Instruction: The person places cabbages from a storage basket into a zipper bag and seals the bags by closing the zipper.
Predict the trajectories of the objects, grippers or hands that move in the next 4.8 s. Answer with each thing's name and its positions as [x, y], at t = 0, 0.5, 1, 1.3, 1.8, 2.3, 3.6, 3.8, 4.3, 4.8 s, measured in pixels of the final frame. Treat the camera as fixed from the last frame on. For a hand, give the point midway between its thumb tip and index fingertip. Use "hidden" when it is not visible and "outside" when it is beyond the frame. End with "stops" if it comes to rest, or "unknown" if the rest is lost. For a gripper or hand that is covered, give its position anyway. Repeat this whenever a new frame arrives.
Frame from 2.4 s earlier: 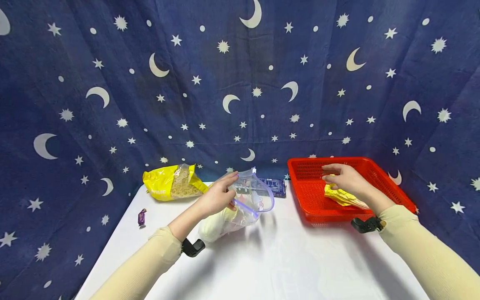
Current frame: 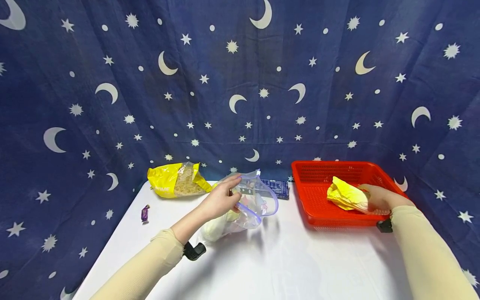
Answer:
yellow-white napa cabbage: [349, 196] [339, 187] [330, 195] [329, 195] [329, 194] [328, 193] [300, 183] [291, 188] [277, 199] [276, 203]
right hand: [367, 199] [351, 192] [337, 197] [336, 197] [338, 197] [336, 195] [311, 185] [304, 192] [290, 202] [287, 204]

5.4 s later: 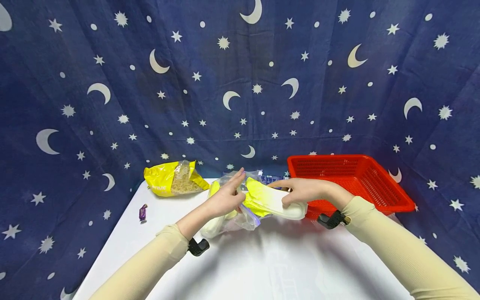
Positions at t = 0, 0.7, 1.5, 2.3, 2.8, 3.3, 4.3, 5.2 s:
yellow-white napa cabbage: [273, 201] [269, 196] [262, 194] [257, 194] [255, 194] [253, 195] [249, 194] [240, 192]
left hand: [246, 184] [250, 188] [253, 192] [254, 191] [253, 190] [252, 190] [244, 187] [229, 178]
right hand: [278, 198] [271, 191] [268, 189] [261, 190] [261, 193] [257, 200] [266, 207] [263, 188]

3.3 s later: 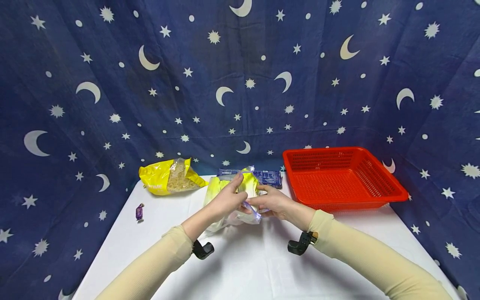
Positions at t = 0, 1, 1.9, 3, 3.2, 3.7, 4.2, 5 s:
yellow-white napa cabbage: [248, 191] [244, 190] [236, 188] [231, 185] [227, 189] [228, 189] [233, 191] [237, 196]
clear zipper bag with purple seal: [233, 202] [234, 203] [227, 199] [227, 193] [228, 192] [229, 192] [233, 191] [236, 192]
left hand: [248, 186] [240, 183] [224, 175] [218, 163] [217, 161] [215, 159] [218, 159] [220, 158]
right hand: [253, 196] [262, 202] [259, 184] [254, 168] [254, 166] [251, 160] [249, 156] [254, 161]

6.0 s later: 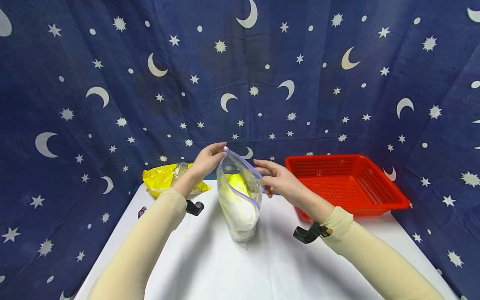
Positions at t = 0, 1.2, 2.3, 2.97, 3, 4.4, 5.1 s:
left hand: [227, 148] [209, 155] [197, 164] [200, 174] [200, 174] [209, 173] [207, 178]
right hand: [258, 171] [274, 184] [286, 165] [284, 169] [284, 169] [223, 163] [206, 172]

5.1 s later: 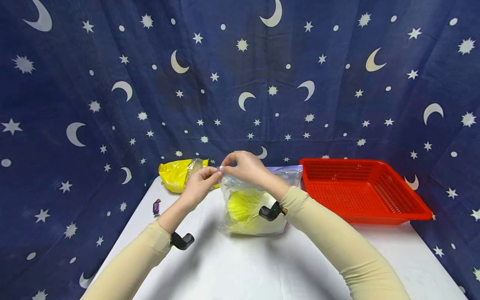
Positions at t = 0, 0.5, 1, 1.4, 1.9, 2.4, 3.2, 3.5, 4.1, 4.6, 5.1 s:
left hand: [223, 175] [226, 176] [228, 175] [227, 170] [225, 169] [224, 169] [220, 168] [218, 168] [218, 167] [215, 167] [213, 166]
right hand: [223, 170] [228, 172] [232, 172] [231, 171] [230, 170] [238, 171] [254, 171] [262, 171] [273, 172] [287, 172] [299, 173]

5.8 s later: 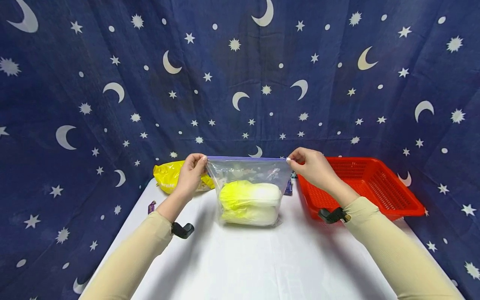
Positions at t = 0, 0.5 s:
left hand: [207, 159] [200, 181]
right hand: [291, 162] [289, 187]

